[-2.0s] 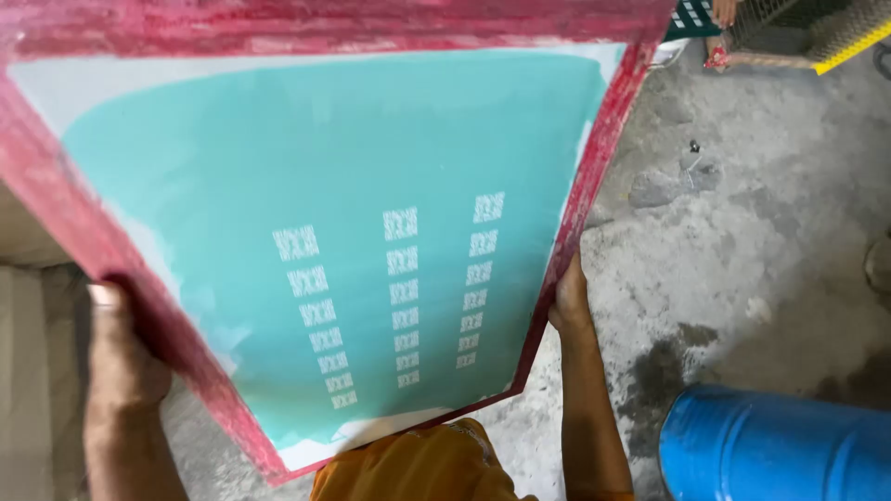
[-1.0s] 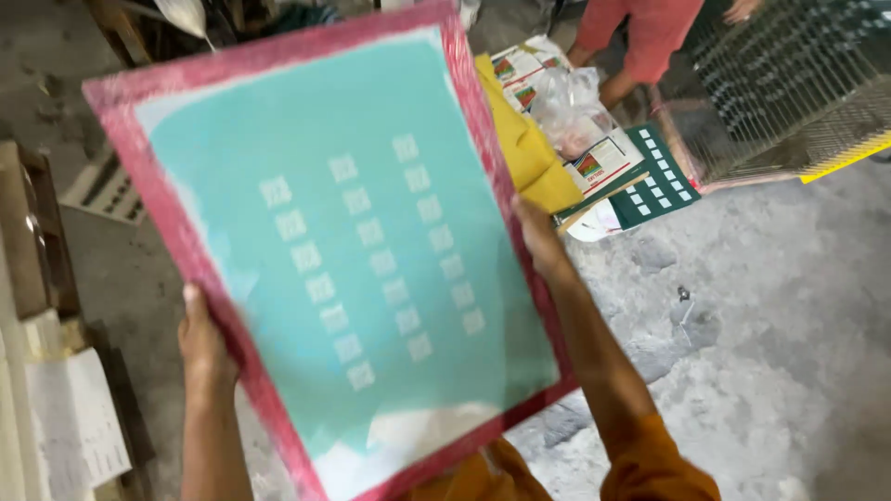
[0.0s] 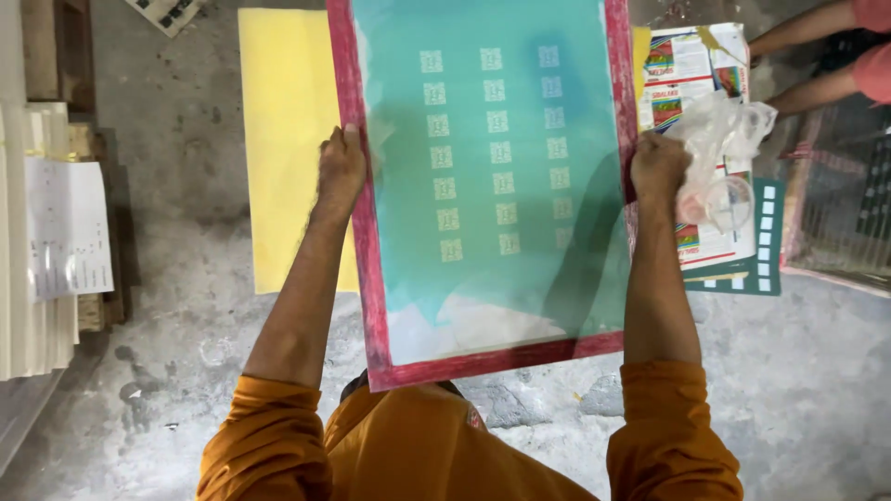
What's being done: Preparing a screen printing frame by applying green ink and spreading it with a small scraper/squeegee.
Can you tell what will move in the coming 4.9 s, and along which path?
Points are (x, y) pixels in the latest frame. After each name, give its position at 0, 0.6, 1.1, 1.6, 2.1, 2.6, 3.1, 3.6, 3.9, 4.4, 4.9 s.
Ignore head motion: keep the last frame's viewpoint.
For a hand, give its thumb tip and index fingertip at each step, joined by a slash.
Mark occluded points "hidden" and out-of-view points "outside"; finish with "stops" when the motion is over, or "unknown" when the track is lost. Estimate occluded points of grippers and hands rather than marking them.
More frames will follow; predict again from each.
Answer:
left hand: (350, 127)/(341, 128) outside outside outside outside outside outside outside outside outside outside
right hand: (646, 135)/(642, 139) (435, 352)/(436, 336) (76, 231)/(56, 201) outside outside outside outside outside outside outside outside

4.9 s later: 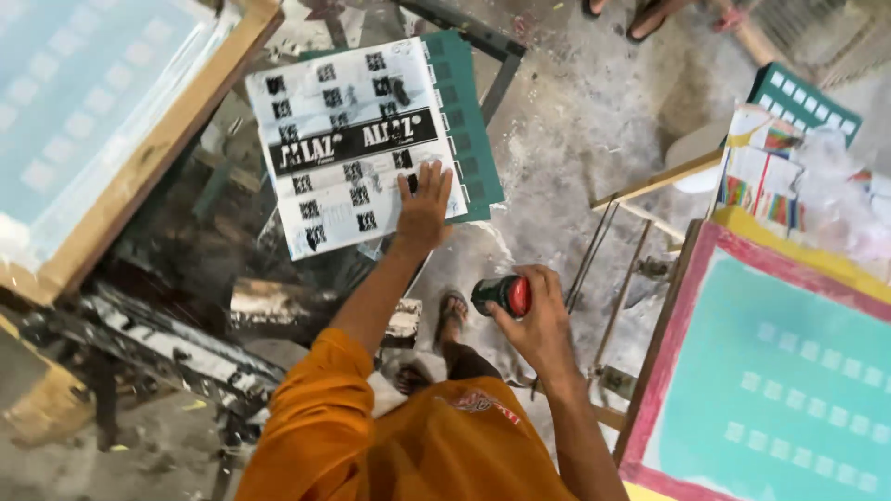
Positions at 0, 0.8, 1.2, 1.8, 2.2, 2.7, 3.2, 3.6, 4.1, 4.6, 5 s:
bunch of white ALLAZ and green printed sheets: (365, 143) (338, 109) (357, 169) (357, 169) (357, 169) hidden hidden hidden hidden hidden hidden
dark green ink jar: (496, 295) (535, 282) (532, 428) outside outside outside outside outside outside outside outside
red jar lid: (519, 295) (563, 287) (547, 452) outside outside outside outside outside outside outside outside
left hand: (448, 224)/(449, 173) (366, 196)/(403, 153) (459, 410)/(483, 330) outside outside outside outside outside outside outside outside
right hand: (492, 306)/(519, 267) (525, 301)/(565, 267) (510, 445)/(555, 417) outside outside outside outside outside outside outside outside

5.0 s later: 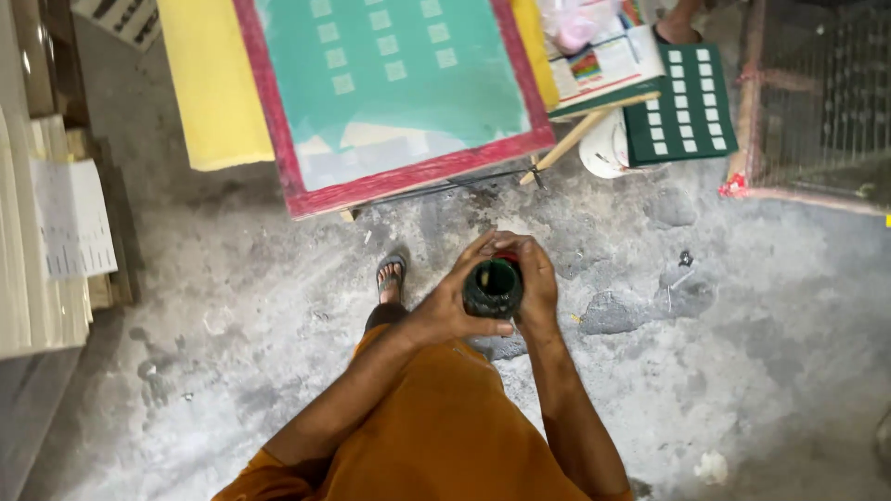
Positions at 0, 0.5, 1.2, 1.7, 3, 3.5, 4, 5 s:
dark green ink jar: (493, 287) (367, 178) (375, 185) (462, 234) outside outside outside outside
red jar lid: (508, 257) (358, 138) (360, 149) (475, 195) outside outside outside outside
left hand: (506, 335)/(507, 261) (377, 207)/(361, 141) (386, 213)/(363, 149) (459, 251)/(472, 200) outside outside outside outside
right hand: (533, 241)/(504, 247) (384, 165)/(385, 155) (390, 175)/(378, 155) (528, 363)/(526, 350) (885, 425)/(880, 414) outside outside outside

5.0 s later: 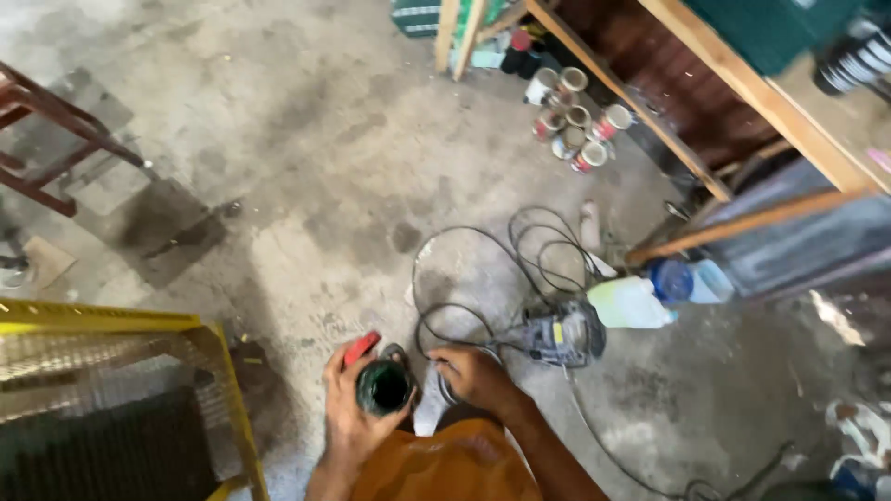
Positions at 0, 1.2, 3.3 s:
dark green ink jar: (384, 387) outside hidden
red jar lid: (361, 348) outside hidden
left hand: (408, 386)/(366, 352) outside unknown
right hand: (442, 363)/(435, 350) outside outside

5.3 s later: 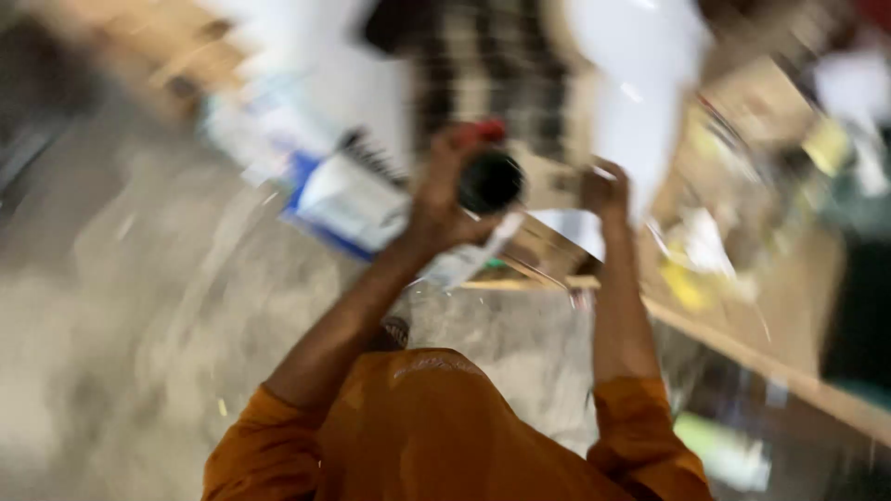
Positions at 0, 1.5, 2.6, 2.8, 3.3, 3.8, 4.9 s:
dark green ink jar: (489, 182) (653, 167) (642, 163) (627, 153) (663, 496) outside outside
red jar lid: (480, 132) (671, 138) (663, 133) (654, 119) (696, 496) outside outside
brown paper strip with QR codes: hidden (520, 181) (559, 236) (567, 325) outside outside hidden
left hand: (528, 209)/(504, 140) (646, 173)/(670, 140) (641, 177)/(663, 136) (620, 177)/(639, 139) (633, 487)/(691, 485) outside outside
right hand: (613, 170)/(613, 171) (573, 177)/(578, 179) (610, 267)/(603, 260) (602, 368)/(600, 367) outside outside outside

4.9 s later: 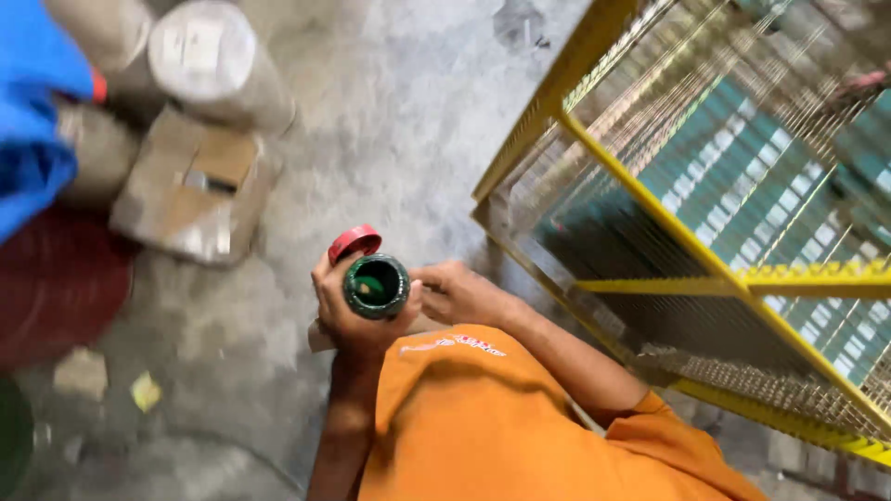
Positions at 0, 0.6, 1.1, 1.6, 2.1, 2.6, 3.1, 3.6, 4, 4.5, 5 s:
dark green ink jar: (376, 287) outside outside outside outside outside outside stops
red jar lid: (354, 244) outside outside outside outside outside outside stops
left hand: (419, 283)/(355, 257) outside outside outside outside outside outside outside outside outside outside
right hand: (417, 293)/(405, 289) outside outside outside outside outside outside outside outside outside outside

